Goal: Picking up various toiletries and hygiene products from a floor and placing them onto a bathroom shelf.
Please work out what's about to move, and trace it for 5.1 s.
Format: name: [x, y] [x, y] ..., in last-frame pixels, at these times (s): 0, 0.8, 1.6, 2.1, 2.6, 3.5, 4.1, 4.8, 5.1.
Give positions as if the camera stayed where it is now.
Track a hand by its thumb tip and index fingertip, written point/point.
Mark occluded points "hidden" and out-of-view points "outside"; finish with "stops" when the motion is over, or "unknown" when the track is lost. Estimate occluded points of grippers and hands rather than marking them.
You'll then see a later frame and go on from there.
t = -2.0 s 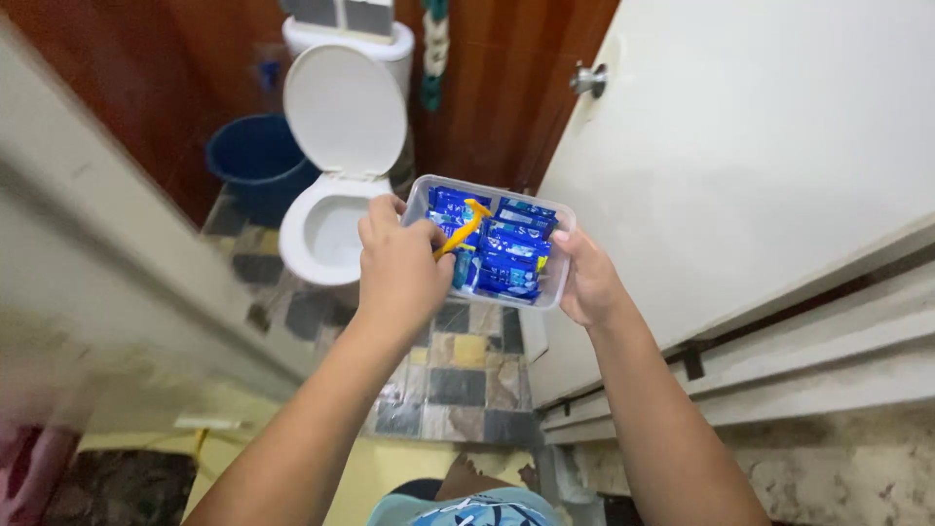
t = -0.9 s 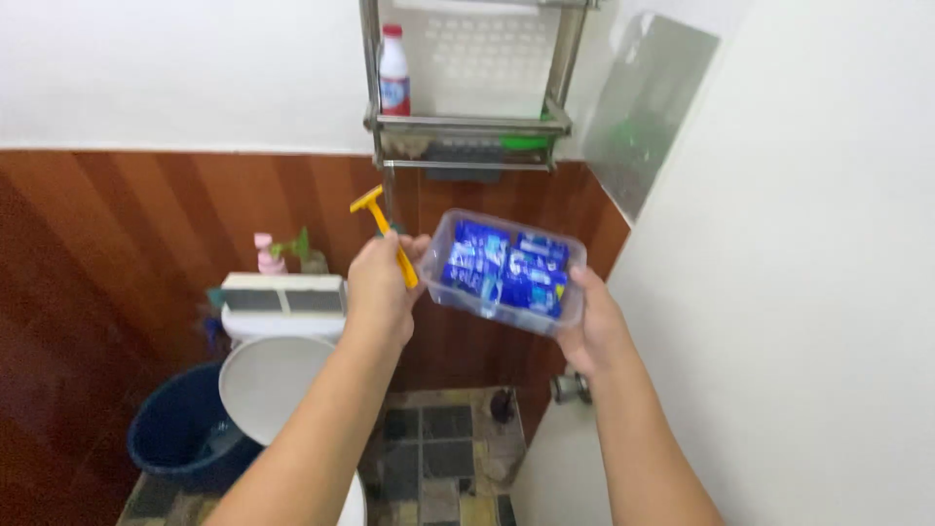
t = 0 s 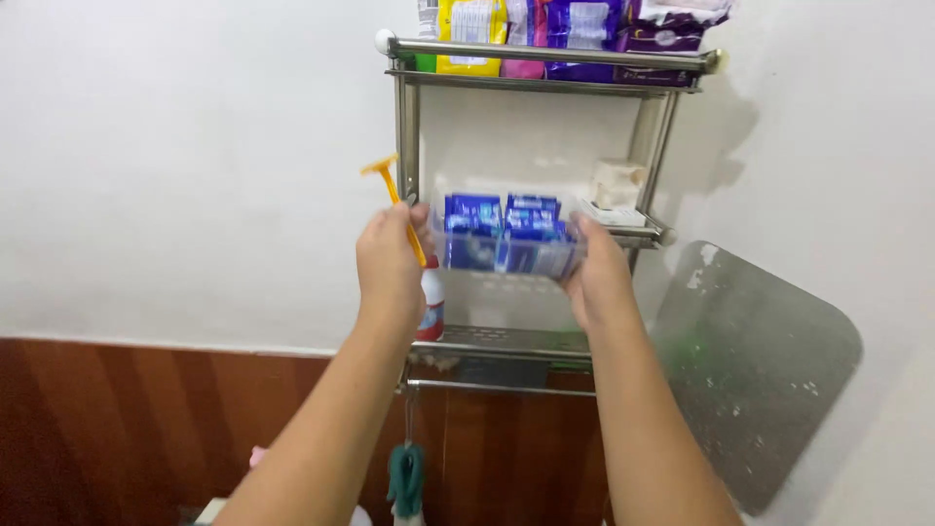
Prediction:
clear plastic tub of blue sachets: [504, 238] [482, 216] [512, 211] [512, 211] [482, 212] [537, 228] hidden hidden hidden
yellow disposable razor: [396, 203] [429, 159] [414, 189] [427, 220] [450, 230] [450, 230] hidden hidden hidden
left hand: [398, 210]/[415, 218] [431, 174]/[432, 190] [421, 201]/[425, 193] [423, 222]/[432, 205] [425, 214]/[430, 205] [293, 406]/[276, 378] outside unknown
right hand: [585, 218]/[562, 212] [547, 201]/[551, 205] [427, 191]/[422, 172] [440, 245]/[440, 209] [535, 201]/[546, 193] [468, 351]/[455, 343] outside unknown

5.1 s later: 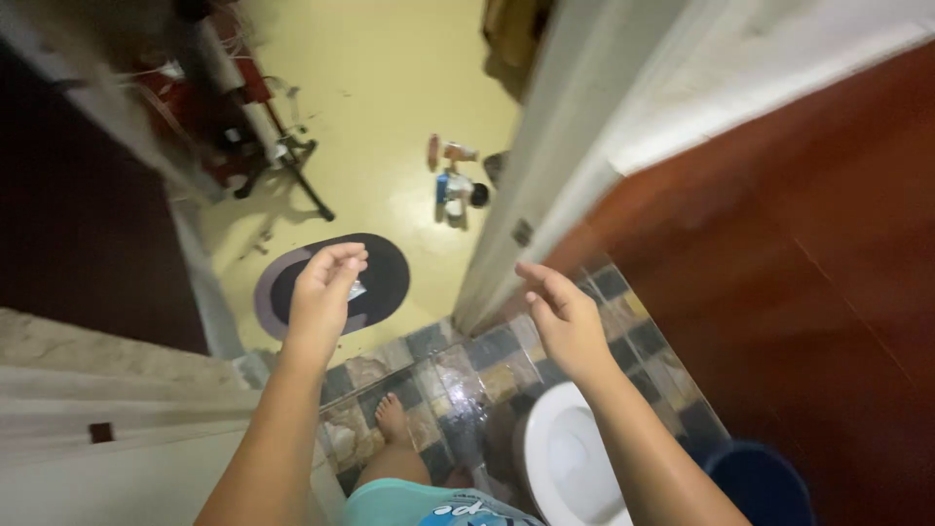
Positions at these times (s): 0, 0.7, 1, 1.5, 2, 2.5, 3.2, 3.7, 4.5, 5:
blue Sunsilk shampoo bottle: [443, 187] [443, 187] [443, 187] [443, 187] [443, 187] [443, 187] [518, 173] [500, 163] [487, 262] [516, 365]
white and pink Hana conditioner bottle: hidden [475, 210] [475, 210] [475, 210] [475, 210] [475, 210] [551, 191] [570, 180] [533, 241] [600, 324]
left hand: [359, 263]/[366, 252] [259, 203]/[273, 197] [301, 186]/[316, 184] [347, 169]/[358, 168] [396, 170]/[402, 169] [429, 200]/[430, 194] [513, 180]/[529, 150] [500, 162]/[511, 139] [525, 226]/[540, 227] [559, 343]/[583, 344]
right hand: [532, 297]/[523, 269] [437, 229]/[439, 211] [467, 208]/[466, 196] [489, 215]/[483, 205] [489, 218]/[484, 211] [497, 241]/[495, 235] [553, 186]/[560, 167] [567, 166]/[596, 154] [558, 255]/[565, 248] [518, 361]/[554, 354]

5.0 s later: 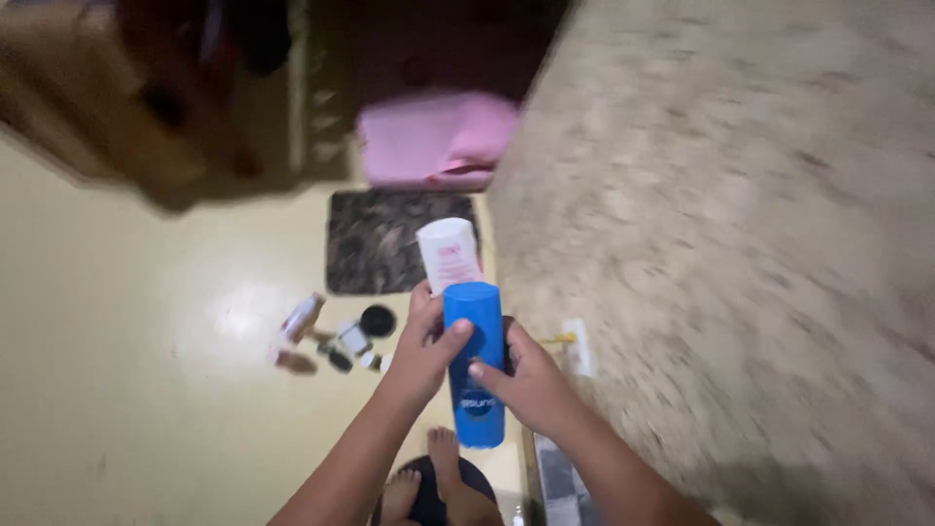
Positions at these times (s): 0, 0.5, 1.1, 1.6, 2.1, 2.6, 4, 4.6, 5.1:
blue Sunsilk shampoo bottle: [475, 364] [641, 494] outside outside outside outside outside stops
white and pink Hana conditioner bottle: [453, 267] [591, 375] [804, 517] [860, 464] outside outside outside outside outside
left hand: [464, 321]/[470, 295] [606, 519]/[626, 523] outside outside outside outside outside outside outside
right hand: [472, 366]/[473, 325] outside/[677, 516] outside outside outside outside outside outside outside

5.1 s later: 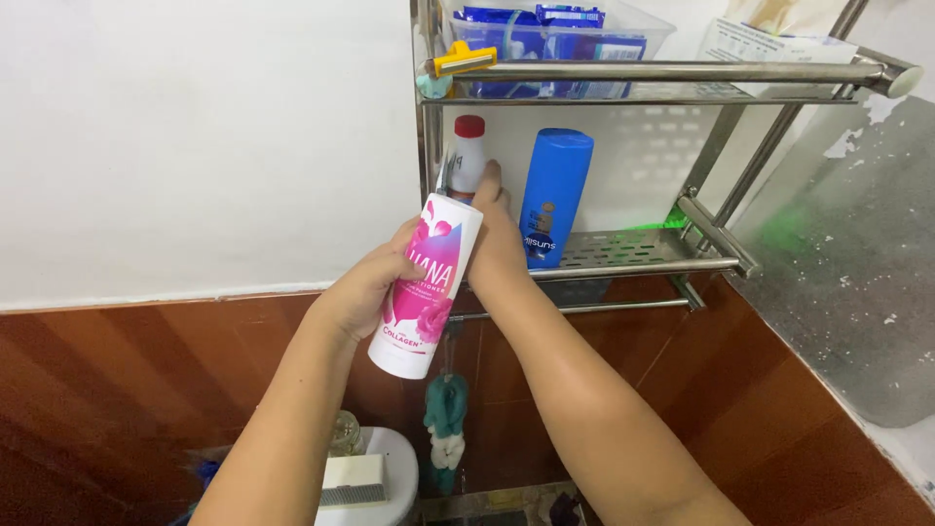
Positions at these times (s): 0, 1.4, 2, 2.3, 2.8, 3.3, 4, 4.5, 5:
blue Sunsilk shampoo bottle: [554, 197] [490, 194] [476, 188] [482, 200] stops
white and pink Hana conditioner bottle: [425, 286] [416, 288] [542, 246] [565, 200] [515, 184] [521, 189] [552, 202] [514, 191] [518, 198]
white bleach bottle with red cap: [465, 165] [497, 129] stops
left hand: [417, 270]/[447, 218] [393, 280]/[405, 244] [538, 261]/[498, 207] [486, 231]/[436, 197] [511, 243]/[449, 194] [509, 244]/[454, 192] [496, 247]/[452, 184] stops
right hand: [444, 212]/[498, 157] [483, 244]/[483, 200] [531, 293]/[531, 233] [558, 241]/[585, 185] [515, 221]/[518, 194] [513, 239]/[517, 201] [540, 248]/[536, 192] [494, 259]/[514, 193] [505, 257]/[513, 195]

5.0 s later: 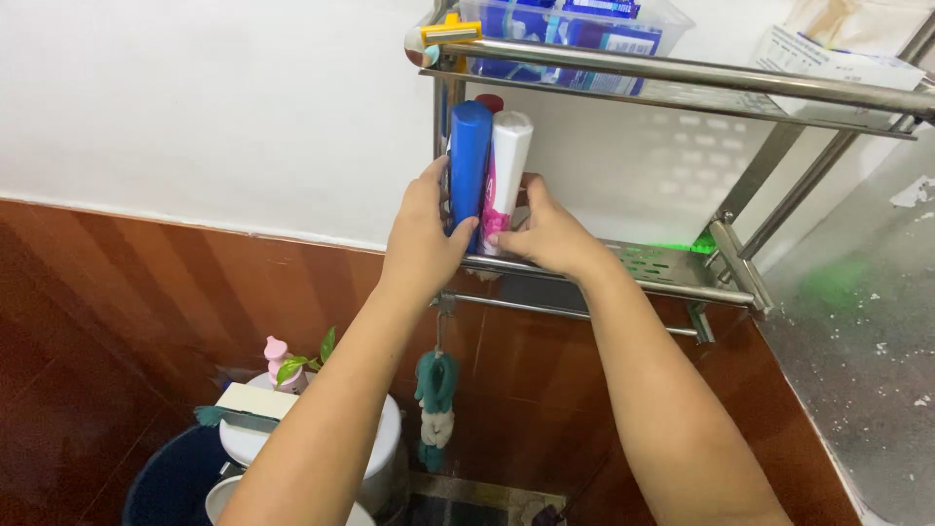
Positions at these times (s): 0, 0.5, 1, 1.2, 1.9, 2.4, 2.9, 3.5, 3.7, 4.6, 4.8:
blue Sunsilk shampoo bottle: [467, 174] [465, 173] [468, 216] [468, 216] hidden hidden hidden hidden hidden hidden hidden
white and pink Hana conditioner bottle: [504, 180] [503, 181] [503, 227] [503, 227] hidden hidden hidden hidden hidden hidden hidden
left hand: [473, 223]/[442, 154] [468, 239]/[429, 173] [370, 324]/[315, 269] [292, 424]/[232, 372] outside unknown
right hand: [491, 239]/[514, 179] [484, 241]/[513, 184] [498, 275]/[548, 203] [471, 353]/[491, 308] outside unknown

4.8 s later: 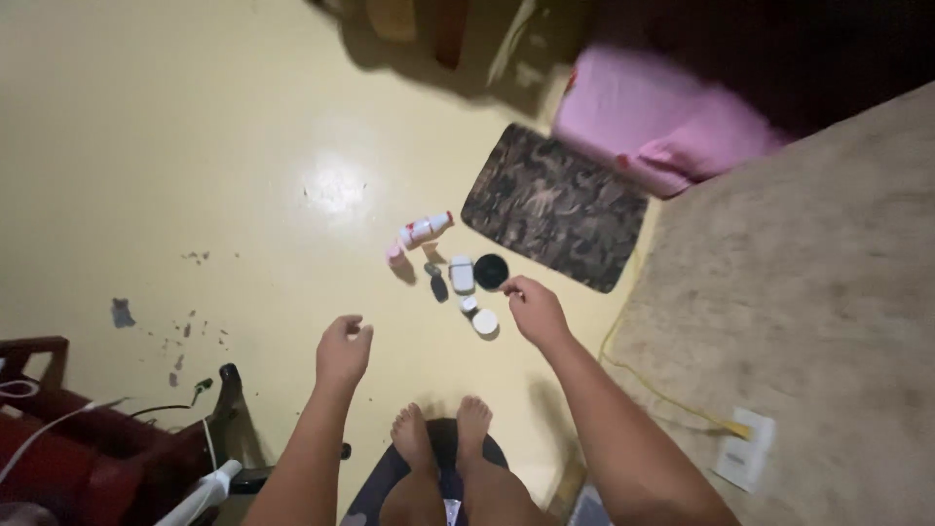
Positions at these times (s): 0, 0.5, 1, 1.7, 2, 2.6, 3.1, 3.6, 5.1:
white bleach bottle with red cap: [425, 229] [425, 229] [434, 199] [498, 201] [591, 316] outside outside outside hidden
pink pump bottle: [396, 257] [396, 257] [390, 236] [392, 240] [468, 279] [658, 474] outside outside hidden
left hand: [367, 330]/[355, 323] [393, 268]/[362, 252] [402, 247]/[372, 223] [415, 254]/[390, 243] [485, 308]/[465, 273] [662, 506]/[651, 445] outside outside unknown
right hand: [512, 295]/[504, 288] [489, 232]/[485, 224] [467, 205]/[465, 190] [526, 215]/[537, 197] [618, 318]/[634, 295] outside outside outside unknown

